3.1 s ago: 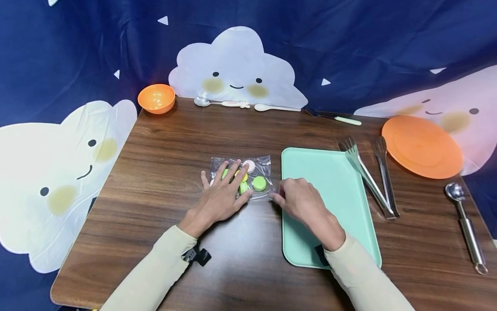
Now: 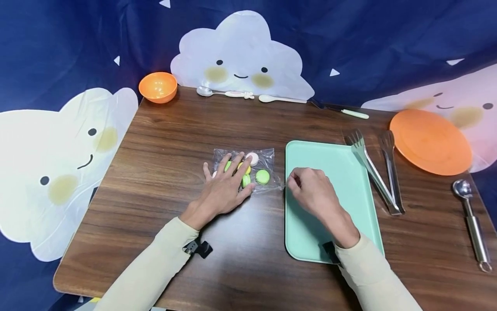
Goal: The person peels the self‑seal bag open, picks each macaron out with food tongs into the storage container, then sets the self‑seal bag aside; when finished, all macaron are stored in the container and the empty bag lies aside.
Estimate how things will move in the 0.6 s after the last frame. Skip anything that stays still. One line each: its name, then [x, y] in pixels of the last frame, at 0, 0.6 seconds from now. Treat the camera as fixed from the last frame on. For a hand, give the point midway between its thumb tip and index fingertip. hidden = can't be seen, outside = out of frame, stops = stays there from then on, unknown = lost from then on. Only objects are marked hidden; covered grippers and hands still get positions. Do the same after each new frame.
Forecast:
right hand: [296, 183] [286, 180]

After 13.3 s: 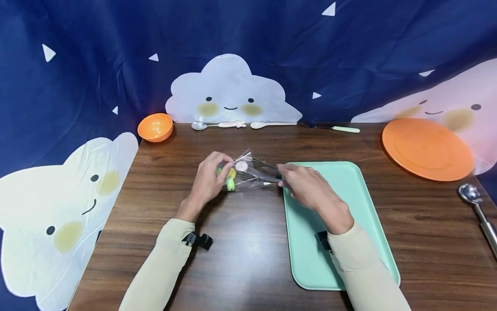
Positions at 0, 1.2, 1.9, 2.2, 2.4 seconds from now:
clear self-seal bag: [242, 173] [247, 181] [251, 181] [249, 178] [249, 177]
metal food tongs: [270, 173] [280, 188] [289, 189] [297, 187] [309, 184]
pale pink macaron: [241, 166] [251, 186] [262, 188] [268, 186] [277, 183]
right hand: [287, 179] [300, 194] [307, 194] [319, 195] [327, 188]

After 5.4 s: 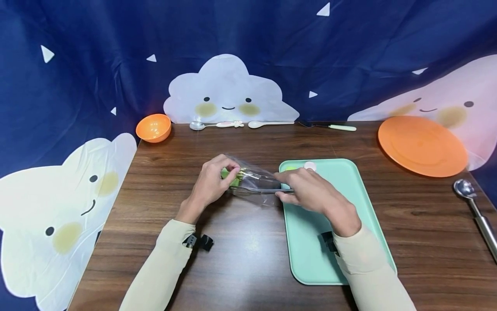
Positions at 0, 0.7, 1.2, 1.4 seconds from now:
metal food tongs: [266, 184] [273, 186] [289, 186] [302, 183]
green macaron: [235, 182] [245, 184] [260, 183] [271, 179]
right hand: [281, 186] [294, 195] [311, 194] [322, 189]

